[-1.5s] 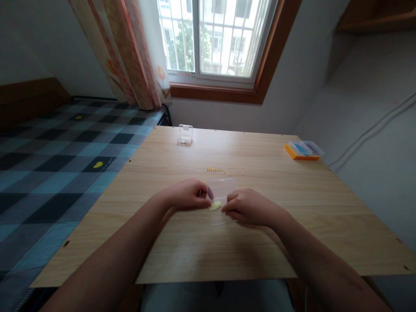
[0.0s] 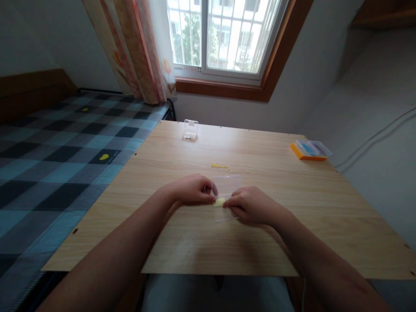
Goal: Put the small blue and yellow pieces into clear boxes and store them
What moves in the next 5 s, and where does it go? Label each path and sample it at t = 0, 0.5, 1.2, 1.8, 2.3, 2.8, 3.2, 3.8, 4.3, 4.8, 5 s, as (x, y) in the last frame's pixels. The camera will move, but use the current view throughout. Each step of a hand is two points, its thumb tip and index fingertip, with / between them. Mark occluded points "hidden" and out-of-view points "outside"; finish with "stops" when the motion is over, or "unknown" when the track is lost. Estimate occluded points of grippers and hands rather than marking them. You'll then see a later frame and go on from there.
small pale yellow piece: (248, 172) (248, 172) (248, 172) (248, 172) (247, 170) (247, 169) (261, 160) (229, 204) (225, 202) stops
right hand: (233, 208)/(225, 212) (232, 209)/(224, 213) (231, 208)/(224, 212) (257, 169)/(250, 167) (249, 170)/(247, 169) (248, 168)/(248, 170) (264, 161)/(263, 167) (235, 206)/(231, 211) (232, 205)/(230, 210) (231, 208)/(229, 214) (230, 207)/(230, 214)

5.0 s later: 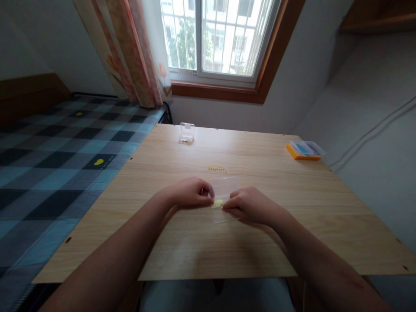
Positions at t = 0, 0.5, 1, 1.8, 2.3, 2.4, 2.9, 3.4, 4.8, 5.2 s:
left hand: (211, 203)/(211, 203) (211, 203)/(211, 202) (211, 203)/(212, 202) (211, 203)/(212, 202) (211, 203)/(211, 203) (211, 203)/(211, 203) (211, 203)/(211, 204) (210, 202)/(206, 204) (212, 198)/(212, 193) (215, 207)/(215, 192)
right hand: (228, 209)/(229, 217) (229, 210)/(229, 217) (228, 210)/(231, 218) (228, 210)/(231, 218) (228, 209)/(230, 217) (228, 209)/(229, 216) (233, 198)/(228, 200) (238, 174)/(228, 173) (226, 216)/(221, 205) (224, 217)/(224, 205)

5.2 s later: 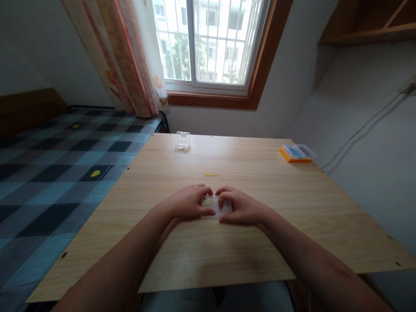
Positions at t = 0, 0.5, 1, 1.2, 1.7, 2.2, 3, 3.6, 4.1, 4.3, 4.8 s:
larger clear plastic hinged box: (216, 206) (216, 206) (217, 208) (224, 215) (261, 207) (311, 152) (304, 145) (307, 146) stops
left hand: (213, 214)/(213, 199) (212, 212)/(211, 199) (203, 178)/(206, 187) (204, 178)/(206, 188) (202, 176)/(203, 186) (175, 160)/(179, 166) (170, 156)/(178, 167) (169, 157)/(177, 167) (173, 162)/(178, 166) (180, 164)/(182, 164) (182, 154)/(175, 147)
right hand: (222, 223)/(221, 211) (221, 224)/(218, 210) (222, 223)/(215, 207) (231, 230)/(222, 210) (270, 218)/(261, 199) (307, 159)/(314, 155) (298, 147)/(305, 142) (308, 138)/(323, 131) (250, 179)/(250, 164) (238, 175)/(240, 164) (254, 161)/(251, 177)

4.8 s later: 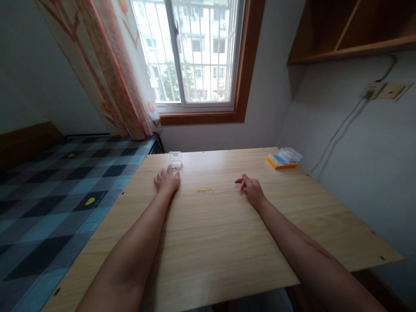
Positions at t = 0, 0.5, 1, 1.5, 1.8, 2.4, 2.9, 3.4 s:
small clear plastic hinged box: (175, 162) (175, 161) (174, 163) (173, 171) (187, 182) (216, 207) (217, 214) (217, 214)
left hand: (177, 173)/(169, 167) (177, 171)/(168, 164) (175, 170)/(175, 168) (176, 174)/(176, 174) (190, 192)/(190, 191) (221, 220)/(220, 223) (219, 229)/(217, 233) (223, 224)/(224, 226)
right hand: (243, 174)/(242, 189) (243, 180)/(249, 191) (244, 175)/(242, 184) (234, 183)/(233, 191) (232, 187)/(232, 195) (227, 201)/(220, 199) (224, 216)/(214, 205) (222, 218)/(218, 215)

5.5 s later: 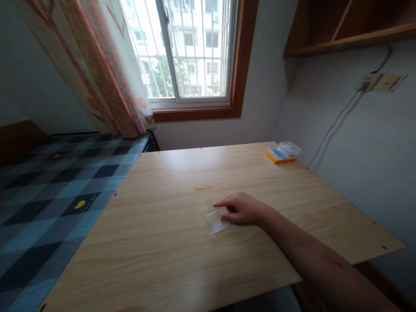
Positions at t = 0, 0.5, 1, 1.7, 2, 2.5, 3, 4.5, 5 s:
small bright yellow piece: (196, 189) (196, 189) (196, 189) (196, 189) (197, 188) (193, 187) (213, 218) (213, 230) (213, 230)
right hand: (225, 219)/(215, 208) (224, 219)/(214, 207) (224, 219)/(215, 207) (223, 221)/(215, 208) (223, 221)/(215, 208) (223, 221)/(215, 208) (223, 218)/(215, 208) (221, 226)/(213, 222) (221, 231)/(219, 236)

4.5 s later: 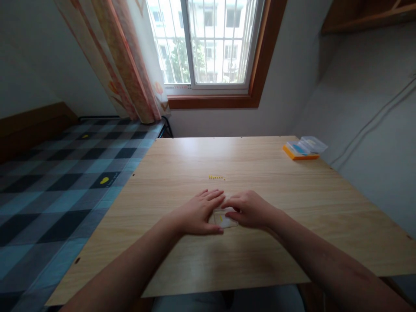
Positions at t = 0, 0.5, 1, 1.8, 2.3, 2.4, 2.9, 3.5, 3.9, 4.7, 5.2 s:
right hand: (228, 215)/(221, 211) (229, 220)/(226, 224) (223, 217)/(225, 222) (223, 217)/(227, 222) (224, 218)/(228, 223) (224, 217)/(228, 223) (224, 218)/(226, 223) (225, 217)/(224, 223) (239, 185)/(234, 185) (213, 171)/(212, 170) (211, 179)/(209, 177)

